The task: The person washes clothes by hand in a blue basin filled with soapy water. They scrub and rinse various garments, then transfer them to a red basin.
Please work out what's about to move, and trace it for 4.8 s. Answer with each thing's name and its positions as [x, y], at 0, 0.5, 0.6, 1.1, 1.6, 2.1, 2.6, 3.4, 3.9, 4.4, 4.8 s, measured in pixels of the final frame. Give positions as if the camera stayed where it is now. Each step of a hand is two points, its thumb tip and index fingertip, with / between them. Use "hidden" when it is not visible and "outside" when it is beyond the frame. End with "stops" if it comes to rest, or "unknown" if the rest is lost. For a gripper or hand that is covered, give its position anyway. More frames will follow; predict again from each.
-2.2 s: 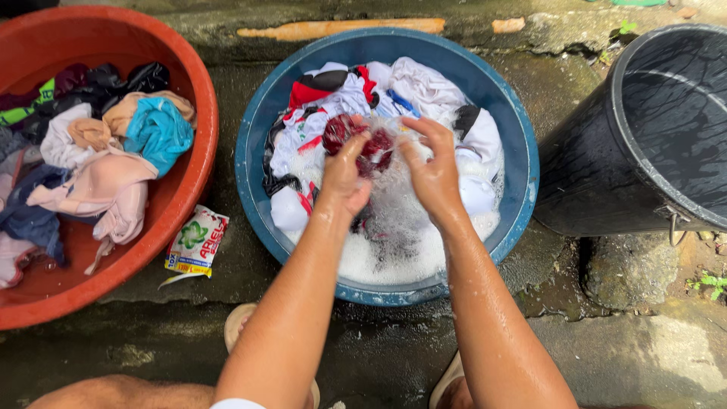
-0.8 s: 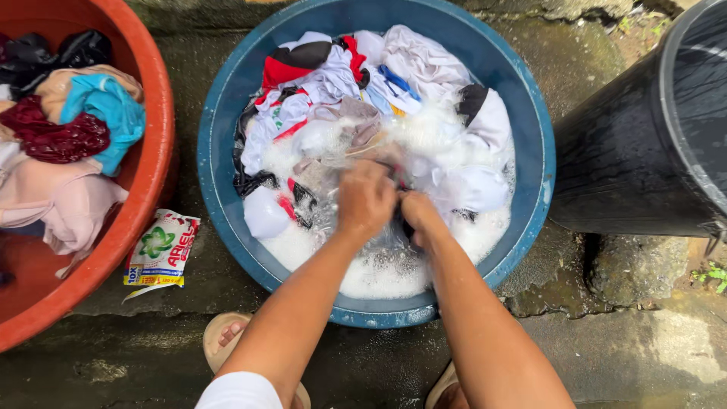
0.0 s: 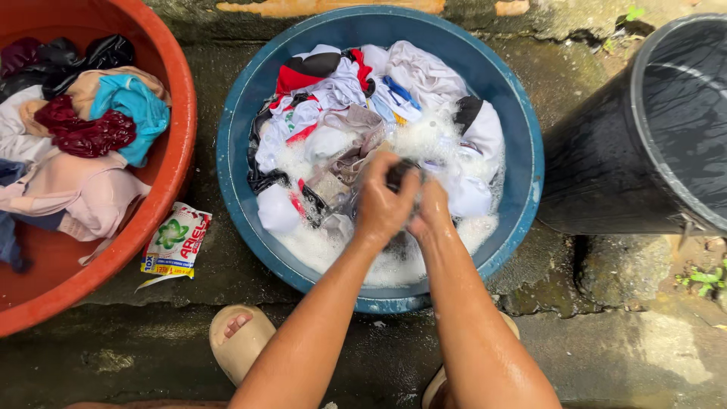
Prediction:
charcoal underwear with red-striped waistband: [402, 177] [345, 162] [352, 173] [108, 92] [96, 93] stops
gray underwear with blue waistband: hidden [373, 238] [373, 238] [390, 234] [397, 200] [392, 227] [361, 163] [324, 170] [248, 136] [143, 147] [143, 147]
cream bra: [350, 148] [350, 148] [350, 148] [350, 148] [350, 148] [350, 148] [350, 148] [350, 148] [358, 191] [421, 191] [376, 196]
left hand: [413, 175]/[403, 168] [339, 137]/[339, 121] [342, 146]/[347, 160] [189, 147]/[244, 132] [386, 193]/[380, 179] [402, 190]/[391, 184] [335, 160]/[380, 144] [316, 135]/[318, 138] [213, 107]/[235, 116] [359, 182]/[377, 183] [349, 175]/[342, 170]
right hand: [420, 163]/[402, 163] [382, 182]/[393, 174] [366, 250]/[371, 216] [387, 198]/[381, 193] [400, 196]/[398, 208] [402, 188]/[392, 196] [365, 161]/[366, 166] [380, 147]/[326, 161] [400, 215]/[395, 193] [463, 168]/[428, 136] [396, 224]/[400, 208]

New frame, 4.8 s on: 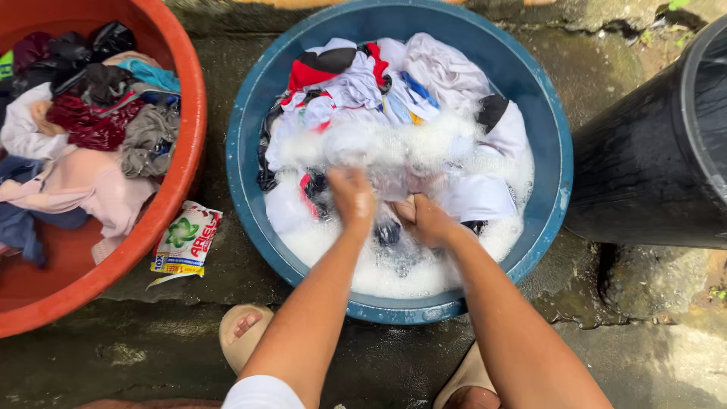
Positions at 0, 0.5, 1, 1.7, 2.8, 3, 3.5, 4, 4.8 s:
cream bra: [392, 199] [413, 157] [396, 193] [441, 149] outside [35, 158] [53, 161] stops
mauve bra: hidden hidden hidden hidden hidden [394, 230] [446, 200] [410, 182] [433, 186]
left hand: [364, 176]/[357, 170] [357, 157]/[392, 155] [405, 198]/[401, 176] [459, 190]/[457, 145] outside [58, 128]/outside [397, 228]/[406, 213] [381, 160]/[397, 140] [447, 172]/[442, 170]
right hand: [411, 227]/[416, 210] [430, 150]/[421, 112] [417, 189]/[403, 189] [455, 156]/[425, 140] [402, 219]/[397, 195] [419, 220]/[418, 214] [493, 148]/[494, 147] [421, 181]/[407, 169] [448, 159]/[412, 163]

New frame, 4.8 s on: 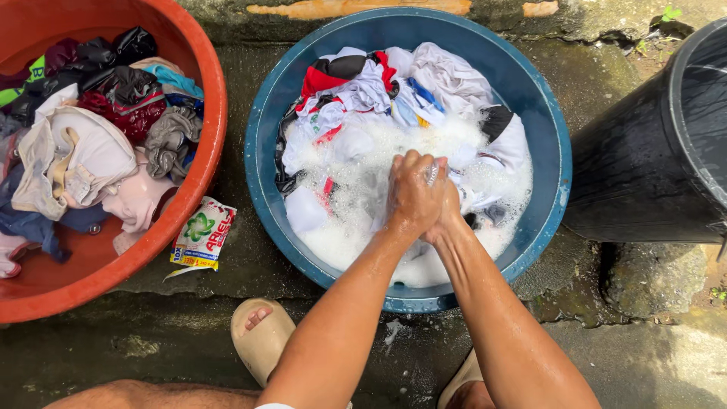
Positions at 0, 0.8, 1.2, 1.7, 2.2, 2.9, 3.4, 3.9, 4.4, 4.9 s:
mauve bra: [426, 180] [73, 238] stops
navy garment: hidden [404, 238] [410, 229] [393, 224] [385, 187] [413, 202] [362, 177] [100, 170] stops
black bra: hidden hidden hidden hidden hidden hidden hidden [425, 231] [433, 150] [415, 215]
white garment with black edging: hidden [462, 199] [488, 201] [478, 201] stops
left hand: [441, 171]/[436, 170] [157, 163]/[139, 135] [439, 269]/[439, 240] [378, 157]/[389, 163] [347, 184]/[372, 182] [442, 188]/[437, 182] [340, 120]/[348, 132] [320, 196]/[322, 170] [380, 187]/[381, 170] [406, 228]/[391, 193]
right hand: [442, 161]/[408, 164] [435, 220]/[431, 224] [502, 164]/[492, 141] [402, 216]/[390, 223] [413, 166]/[403, 164] [440, 174]/[407, 179] [393, 182]/[383, 188] [459, 224]/[443, 218] [497, 118]/[490, 114] [430, 229]/[433, 227]

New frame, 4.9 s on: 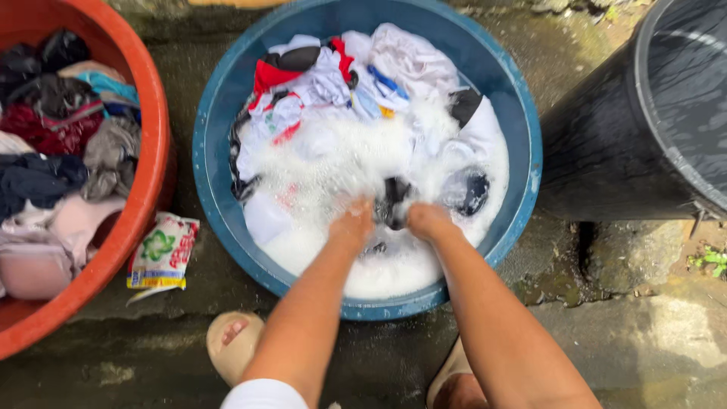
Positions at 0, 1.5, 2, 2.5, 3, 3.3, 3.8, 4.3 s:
black bra: [393, 204] [392, 200] [360, 185] [339, 162] [403, 192] [385, 180] [328, 168] [61, 226]
left hand: [383, 219]/[366, 184] [396, 182]/[375, 161] [294, 144]/[294, 110] [292, 115]/[351, 96] [419, 202]/[400, 177] [409, 181]/[395, 157] [284, 135]/[312, 159] [171, 156]/[148, 124]
right hand: [410, 218]/[413, 216] [411, 174]/[400, 180] [402, 51]/[401, 65] [362, 108]/[363, 92] [409, 152]/[383, 158] [400, 156]/[389, 164] [397, 163]/[390, 167] [401, 235]/[403, 223]

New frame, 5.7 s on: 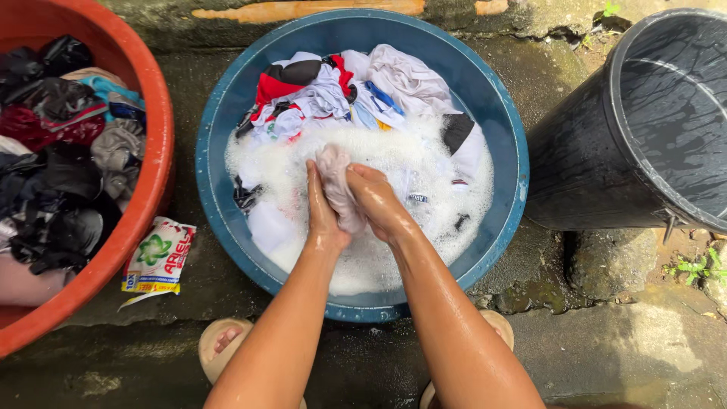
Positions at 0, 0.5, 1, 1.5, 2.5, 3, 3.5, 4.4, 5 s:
pale pink underwear: [338, 187] [332, 186] [189, 157] [86, 142] stops
navy briefs with red and gray waistband: hidden hidden [374, 250] [365, 223] [334, 160] [324, 178] [381, 190] [24, 168] [24, 168]
light gray underwear: hidden hidden hidden hidden hidden hidden hidden [374, 218] [459, 165]
left hand: [331, 166]/[343, 156] [325, 160]/[338, 163] [145, 122]/[195, 128] [342, 198]/[338, 203] [296, 129]/[289, 110] [319, 160]/[316, 145] [392, 169]/[389, 182] [240, 203]/[237, 192] [237, 181]/[230, 161]
right hand: [343, 181]/[334, 178] [424, 240]/[443, 206] [351, 206]/[371, 209] [414, 156]/[402, 167] [355, 205]/[352, 176] [343, 200]/[335, 186] [389, 176]/[365, 183] [379, 244]/[380, 237] [466, 110]/[442, 133]

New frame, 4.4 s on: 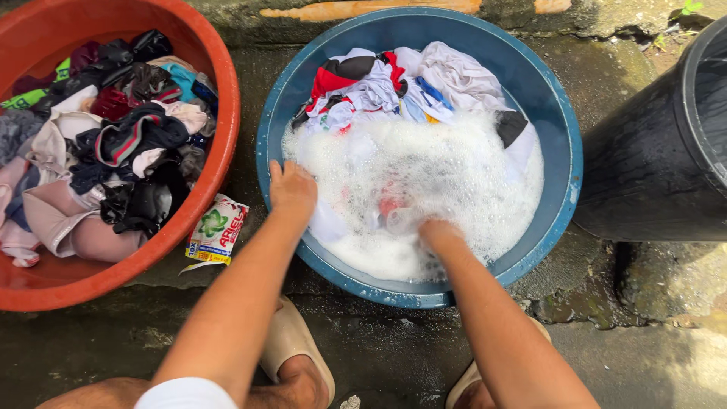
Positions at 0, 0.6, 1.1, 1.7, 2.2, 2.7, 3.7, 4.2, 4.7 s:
light gray underwear: [426, 210] [539, 153] [493, 181] [426, 209] [417, 227] [436, 201] [469, 106] [435, 62] [433, 78]
coral red underwear: [390, 202] [390, 202] [414, 219] [441, 192] [428, 172] [447, 204] [446, 211] [425, 183] [443, 173]
white garment with red and black trim: [318, 210] [331, 189] [319, 168] stops
left hand: [303, 186]/[301, 175] [306, 163]/[300, 144] [432, 248]/[437, 219] [408, 141]/[419, 151] [419, 201]/[414, 187] [452, 177]/[447, 169] [487, 93]/[474, 91] [449, 44]/[450, 71] [420, 80]/[458, 114]
right hand: [430, 237]/[431, 230] [554, 96]/[523, 120] [489, 152]/[474, 147] [439, 179]/[415, 183] [427, 189]/[415, 185] [439, 174]/[425, 177] [478, 76]/[427, 103] [464, 82]/[438, 122] [460, 82]/[467, 47]

